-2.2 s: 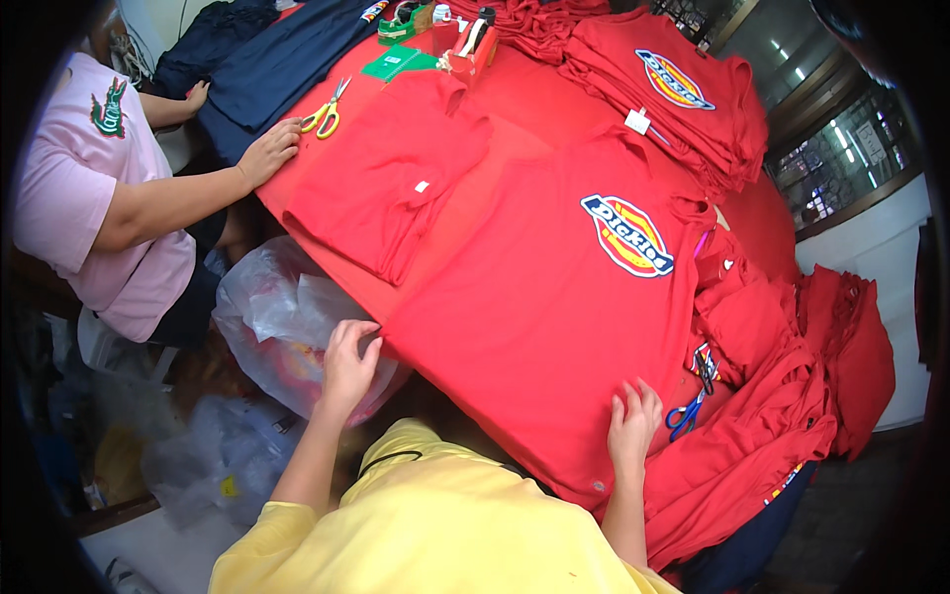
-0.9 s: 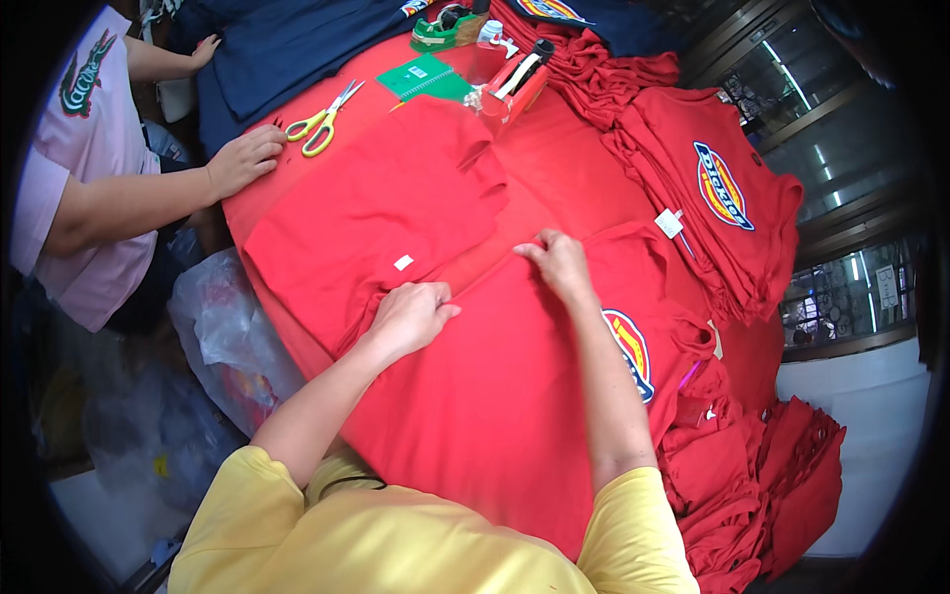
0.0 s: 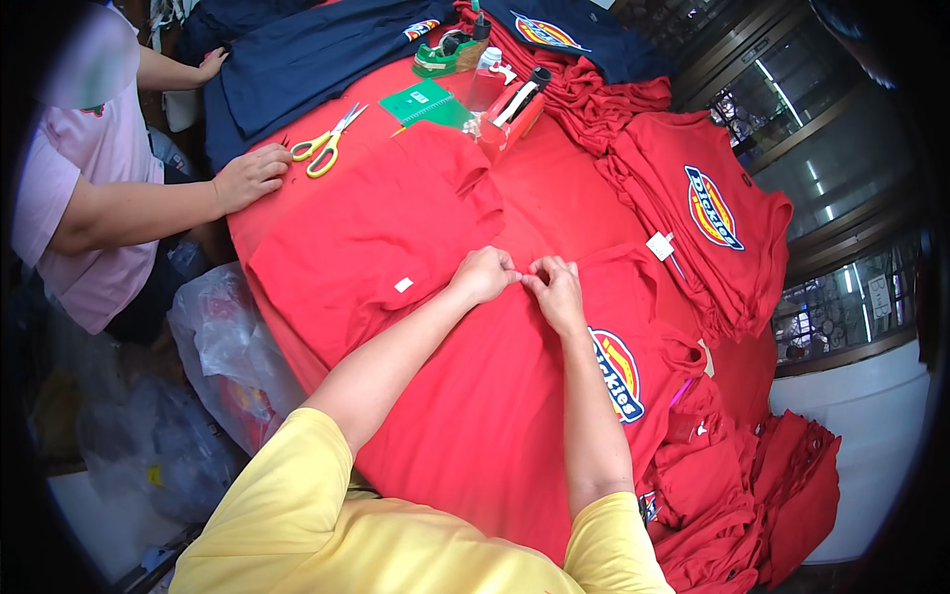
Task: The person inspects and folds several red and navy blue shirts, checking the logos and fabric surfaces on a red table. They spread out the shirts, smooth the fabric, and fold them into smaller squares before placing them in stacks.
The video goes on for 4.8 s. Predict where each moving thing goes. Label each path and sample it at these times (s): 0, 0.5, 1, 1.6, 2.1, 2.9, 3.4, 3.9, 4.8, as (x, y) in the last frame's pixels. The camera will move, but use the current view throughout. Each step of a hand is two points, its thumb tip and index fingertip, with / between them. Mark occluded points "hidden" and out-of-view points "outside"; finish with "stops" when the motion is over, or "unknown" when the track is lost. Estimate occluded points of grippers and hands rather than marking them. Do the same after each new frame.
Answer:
red Dickies tank top: (505, 401) (513, 402) (510, 387) (507, 407) (502, 405) (499, 414) (499, 408) (530, 419) (496, 425)
left hand: (517, 277)/(504, 273) (511, 272)/(499, 269) (510, 279)/(501, 278) (494, 313)/(486, 306) (481, 304)/(478, 296) (421, 362)/(406, 361) (420, 359)/(403, 361) (441, 357)/(420, 346) (330, 440)/(325, 434)
right hand: (523, 278)/(535, 274) (618, 265)/(631, 252) (597, 264)/(609, 252) (512, 271)/(519, 275) (516, 276)/(522, 274) (507, 267)/(519, 272) (504, 266)/(518, 269) (462, 312)/(507, 277) (388, 400)/(417, 356)

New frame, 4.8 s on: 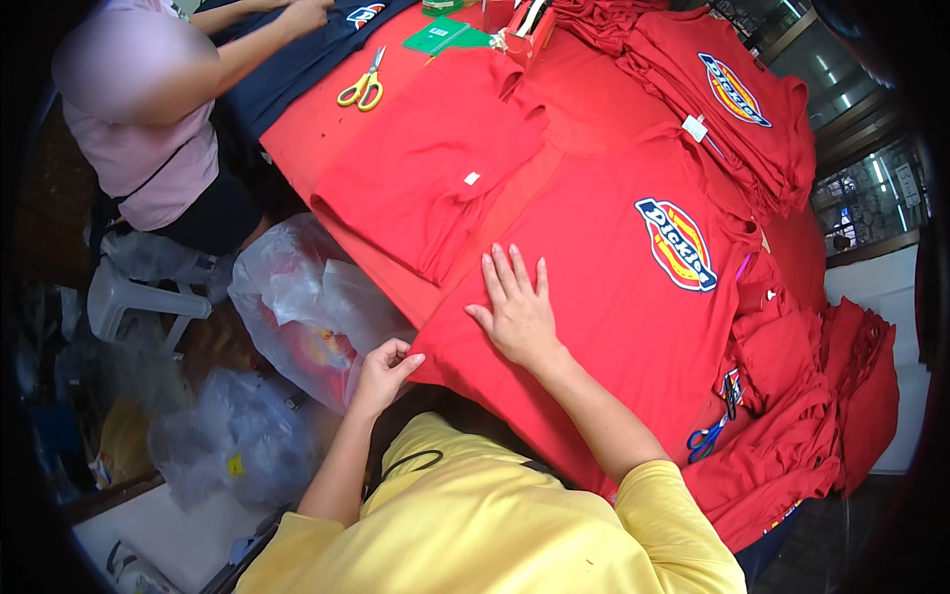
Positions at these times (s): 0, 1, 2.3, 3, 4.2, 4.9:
red Dickies tank top: (582, 304) (579, 311) (573, 294) (574, 295) (596, 294) (610, 309)
left hand: (419, 355)/(413, 351) (405, 367)/(402, 361) (422, 363)/(417, 367) (423, 350)/(420, 357) (431, 328)/(420, 341) (418, 326)/(407, 339)
right hand: (474, 298)/(495, 249) (450, 385)/(443, 321) (573, 156)/(577, 146) (578, 161)/(564, 149) unknown

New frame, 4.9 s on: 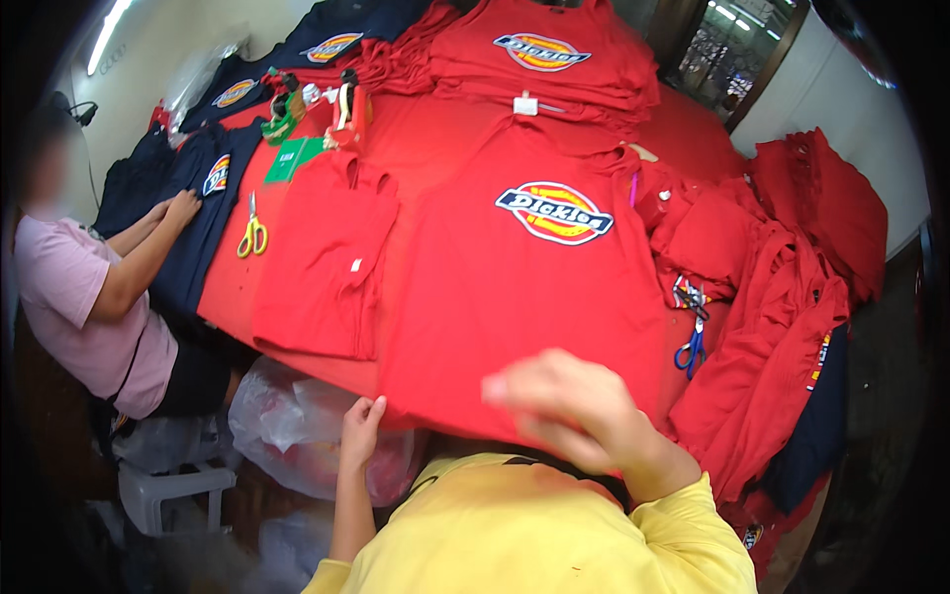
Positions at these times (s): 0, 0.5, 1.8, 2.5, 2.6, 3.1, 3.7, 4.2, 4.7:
red Dickies tank top: (531, 300) (516, 307) (521, 306) (498, 312) (498, 317) (508, 326) (527, 311) (527, 311) (536, 327)
left hand: (382, 401)/(380, 416) (373, 414)/(370, 411) (432, 228)/(425, 223) (391, 425)/(388, 426) (392, 434)/(388, 434) (381, 438)/(372, 426) (455, 262)/(444, 238) (467, 244)/(458, 220) (634, 265)/(633, 261)
right hand: (521, 431)/(500, 406) (516, 393)/(529, 355) (421, 200)/(427, 200) (420, 201)/(426, 194) (420, 201)/(427, 194) (513, 338)/(511, 303) (568, 398)/(587, 365) (604, 433)/(621, 414) (588, 477)/(591, 471)

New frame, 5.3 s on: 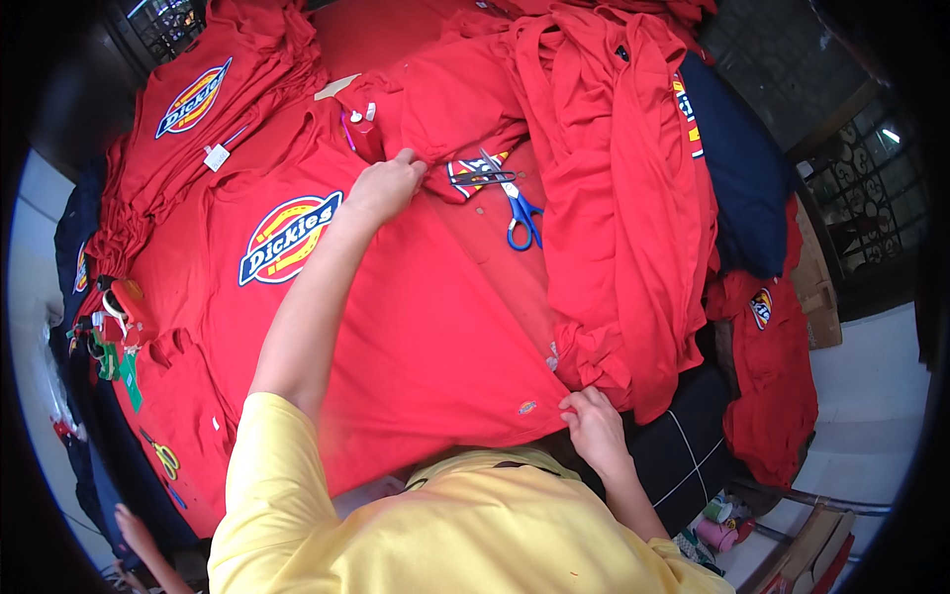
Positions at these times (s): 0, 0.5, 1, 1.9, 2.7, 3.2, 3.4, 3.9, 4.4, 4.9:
red Dickies tank top: (378, 319) (385, 313) (388, 313) (396, 326) (328, 341) (329, 369) (341, 369) (307, 374) (311, 160) outside
left hand: (411, 186)/(412, 178) (422, 234)/(416, 210) (412, 190)/(408, 171) (439, 218)/(429, 198) (391, 422)/(353, 395) (317, 504)/(313, 508) (310, 508)/(301, 506) (179, 427)/(181, 433) unknown
right hand: (568, 413)/(566, 404) (509, 282)/(506, 277) (551, 386)/(546, 387) (567, 396)/(569, 393) (426, 247)/(425, 212) (452, 256)/(448, 219) (471, 239)/(471, 211) (479, 176)/(486, 171) outside outside

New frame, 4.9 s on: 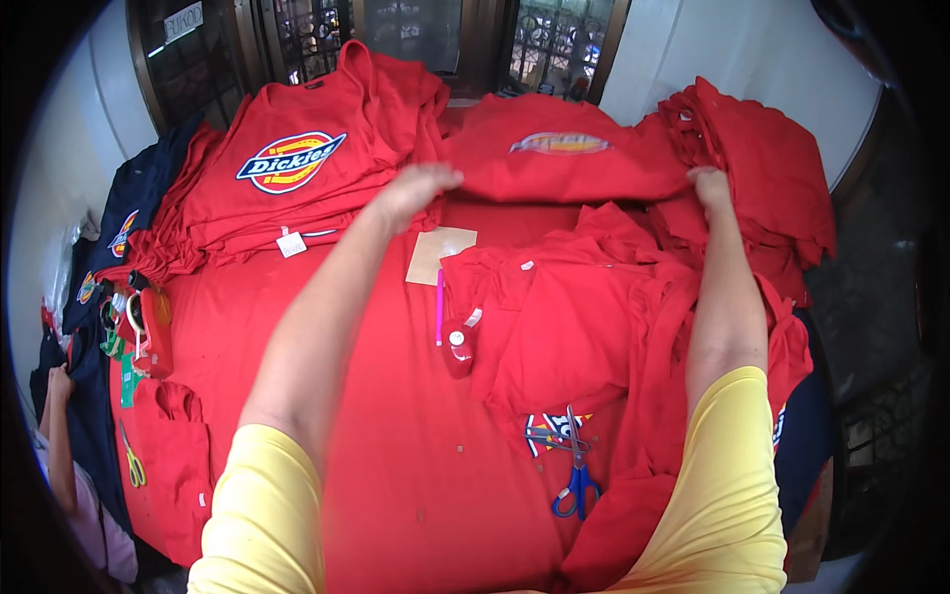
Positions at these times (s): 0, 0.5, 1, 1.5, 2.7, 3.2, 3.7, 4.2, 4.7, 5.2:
red Dickies tank top: (561, 160) (534, 198) stops
left hand: (445, 173)/(435, 164) (325, 469)/(318, 437) outside/(326, 580) (311, 572)/(298, 551) stops
right hand: (679, 167)/(679, 166) (718, 222)/(712, 213) outside outside (587, 592)/(641, 572) (589, 572)/(639, 547) (594, 577)/(641, 549) (567, 571)/(613, 532) (611, 549)/(624, 529) (652, 470)/(686, 455)

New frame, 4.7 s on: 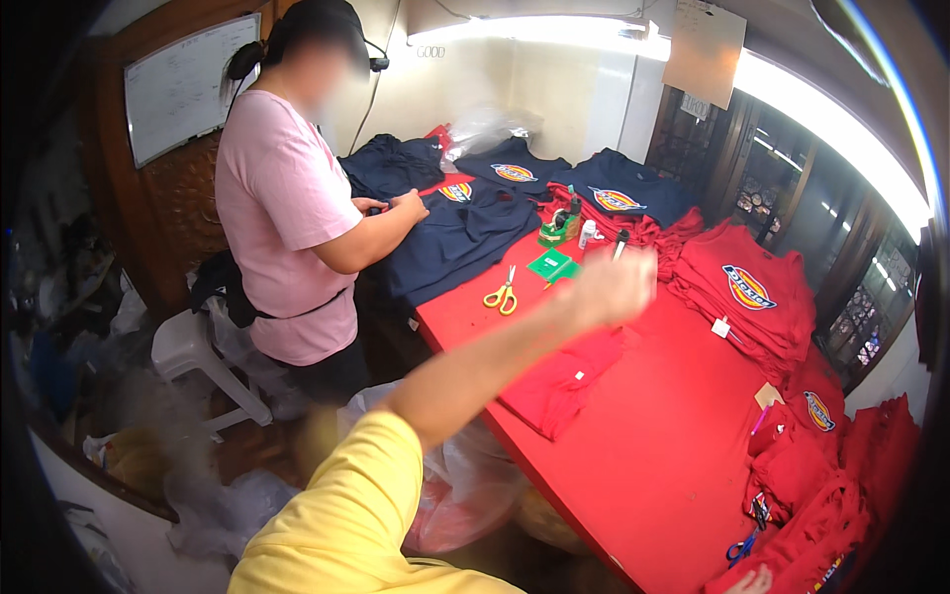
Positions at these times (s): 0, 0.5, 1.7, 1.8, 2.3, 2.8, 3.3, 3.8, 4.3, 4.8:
red Dickies tank top: (809, 549) (809, 549) (809, 549) (809, 549) (809, 549) (809, 549) (809, 549) (809, 549) (809, 549) outside
left hand: (648, 290)/(639, 279) (587, 487)/(599, 464) (578, 490)/(588, 471) (551, 508)/(562, 492) outside outside outside (563, 458)/(573, 444) (577, 463)/(592, 444) (610, 526)/(631, 504)
right hand: (756, 569)/(765, 565) (755, 584)/(778, 581) (625, 534)/(655, 507) (588, 543)/(613, 510) (600, 535)/(613, 499) (606, 525)/(617, 491) (610, 538)/(623, 508) (659, 570)/(684, 558) (660, 576)/(682, 564) outside

